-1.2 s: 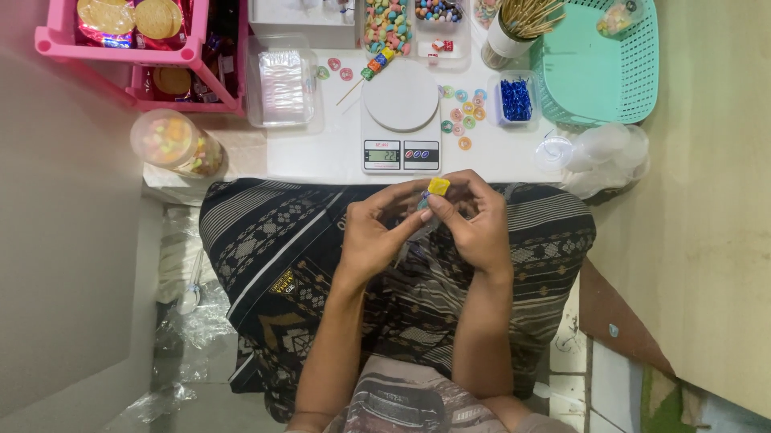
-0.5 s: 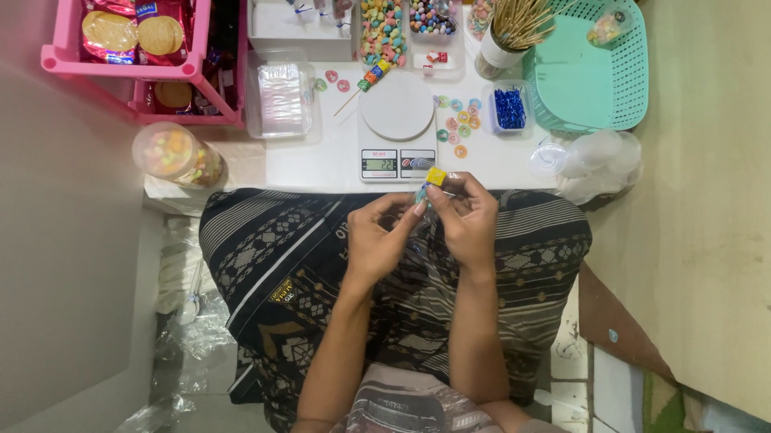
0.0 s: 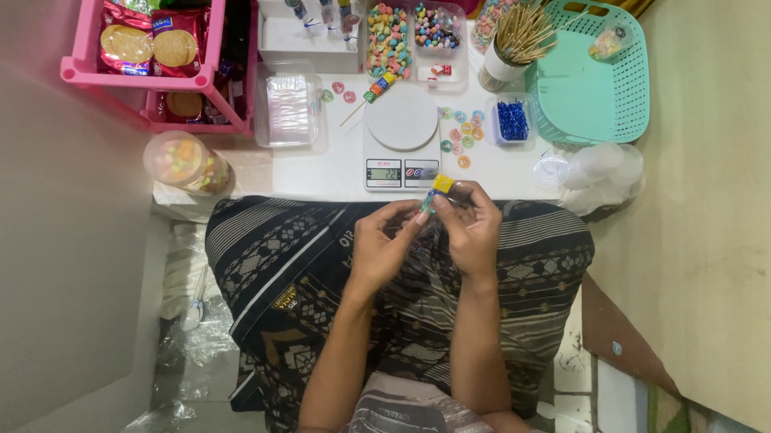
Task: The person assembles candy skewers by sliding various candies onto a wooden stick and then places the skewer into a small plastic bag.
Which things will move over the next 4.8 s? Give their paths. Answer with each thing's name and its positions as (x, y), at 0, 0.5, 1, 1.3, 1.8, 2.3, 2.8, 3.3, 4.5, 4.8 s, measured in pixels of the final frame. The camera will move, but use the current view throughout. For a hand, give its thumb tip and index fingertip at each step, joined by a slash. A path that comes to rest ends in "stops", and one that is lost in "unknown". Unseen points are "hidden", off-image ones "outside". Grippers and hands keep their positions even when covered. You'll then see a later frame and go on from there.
candy skewer in clear plastic wrapper: (430, 201) (430, 201) (429, 206) (426, 202) (431, 204) (433, 206) (430, 210) (429, 212) outside (263, 10)
left hand: (426, 216)/(423, 208) (429, 220)/(424, 208) (431, 221)/(428, 211) (425, 216)/(424, 213) (429, 218)/(427, 214) (433, 224)/(428, 214) (432, 229)/(422, 219) (424, 248)/(418, 238) (273, 26)/(281, 12) (273, 44)/(280, 22)
right hand: (437, 196)/(438, 189) (432, 197)/(439, 191) (436, 204)/(440, 196) (431, 200)/(433, 200) (432, 203)/(434, 200) (442, 197)/(442, 207) (433, 200)/(436, 208) (432, 198)/(436, 205) (513, 184)/(505, 174) (509, 185)/(503, 176)

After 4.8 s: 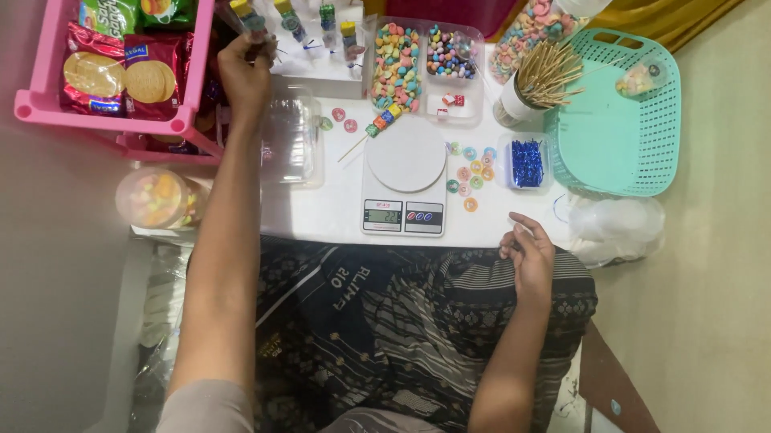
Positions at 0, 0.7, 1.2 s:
candy skewer in clear plastic wrapper: (252, 22) (274, 39) (272, 37)
left hand: (263, 59)/(272, 36) (278, 65)/(280, 51) (277, 67)/(282, 57)

